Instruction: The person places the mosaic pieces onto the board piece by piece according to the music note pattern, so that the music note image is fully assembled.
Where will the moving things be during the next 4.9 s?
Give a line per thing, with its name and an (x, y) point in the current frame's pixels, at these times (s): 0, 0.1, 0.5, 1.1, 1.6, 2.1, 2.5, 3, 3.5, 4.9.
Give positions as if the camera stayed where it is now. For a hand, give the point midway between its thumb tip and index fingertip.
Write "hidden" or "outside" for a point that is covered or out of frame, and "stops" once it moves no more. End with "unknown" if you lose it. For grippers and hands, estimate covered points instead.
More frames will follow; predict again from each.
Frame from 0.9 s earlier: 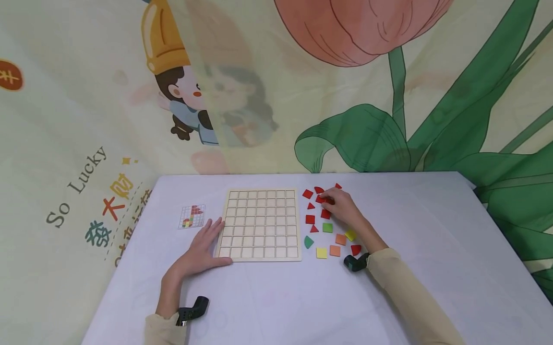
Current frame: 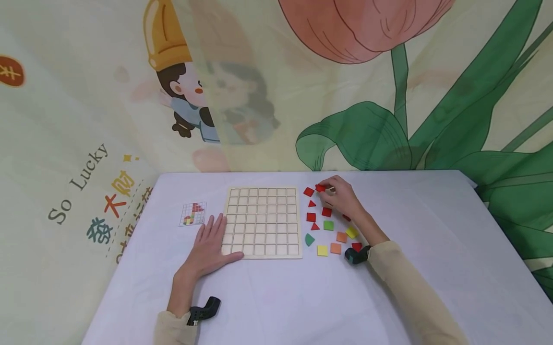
red square tile: (321, 189) (317, 188) (294, 189) (268, 191) (262, 191) stops
right hand: (318, 190) (314, 188) (292, 190) (266, 192) (261, 194) (257, 196) (255, 194) (298, 223) (333, 232) (329, 200)

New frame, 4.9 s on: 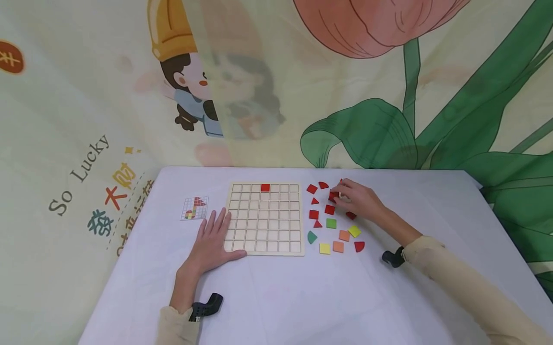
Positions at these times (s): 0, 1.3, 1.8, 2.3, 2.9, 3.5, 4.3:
right hand: (332, 198) (262, 200) (264, 201) (314, 216) (337, 228) (328, 216) (319, 214)

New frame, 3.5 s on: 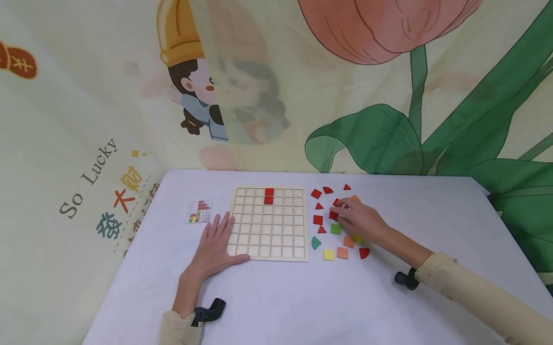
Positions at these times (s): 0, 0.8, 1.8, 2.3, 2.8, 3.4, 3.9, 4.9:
red square tile: (334, 215) (326, 212) (266, 208) stops
right hand: (333, 219) (324, 217) (265, 214) (265, 214) (283, 243) (319, 252) (322, 244) (316, 226)

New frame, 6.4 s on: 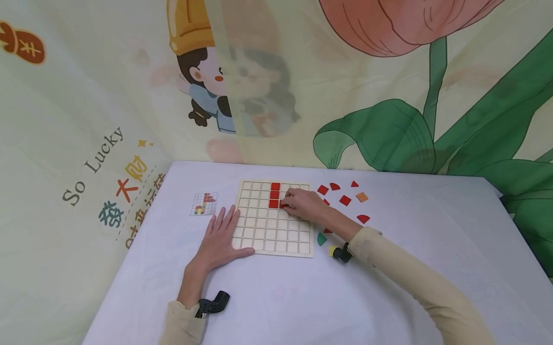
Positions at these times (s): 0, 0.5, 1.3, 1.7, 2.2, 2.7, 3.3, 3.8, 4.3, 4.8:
red square tile: (346, 200) (346, 200) (344, 202) (344, 203) (334, 201) (289, 194) (284, 196) stops
right hand: (281, 208) (292, 213) (339, 211) (342, 207) (332, 205) (288, 199) (282, 198) (292, 200) (339, 220) (357, 233)

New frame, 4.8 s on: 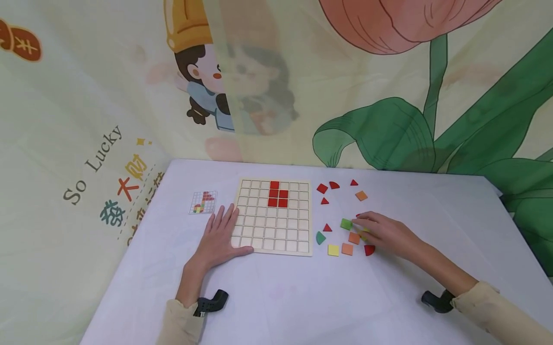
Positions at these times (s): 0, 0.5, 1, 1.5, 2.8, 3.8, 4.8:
red square tile: (322, 189) (322, 189) (321, 189) (322, 189) (293, 203) stops
right hand: (356, 231) (342, 216) (318, 192) (320, 191) (289, 207) (340, 202) (372, 241)

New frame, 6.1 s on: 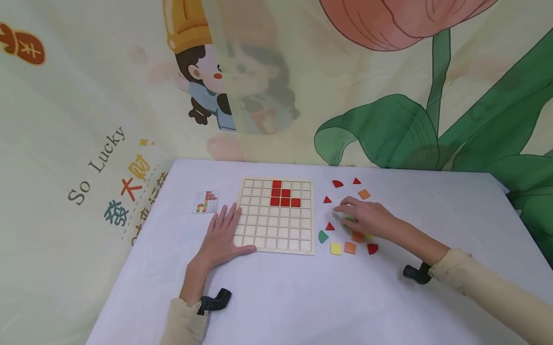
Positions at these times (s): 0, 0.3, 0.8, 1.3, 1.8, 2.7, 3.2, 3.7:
small red triangle tile: (327, 200) (327, 201) (326, 200) (305, 184) (285, 185) stops
right hand: (337, 219) (328, 207) (323, 205) (301, 190) (283, 188) (308, 209) (336, 230) (331, 231)

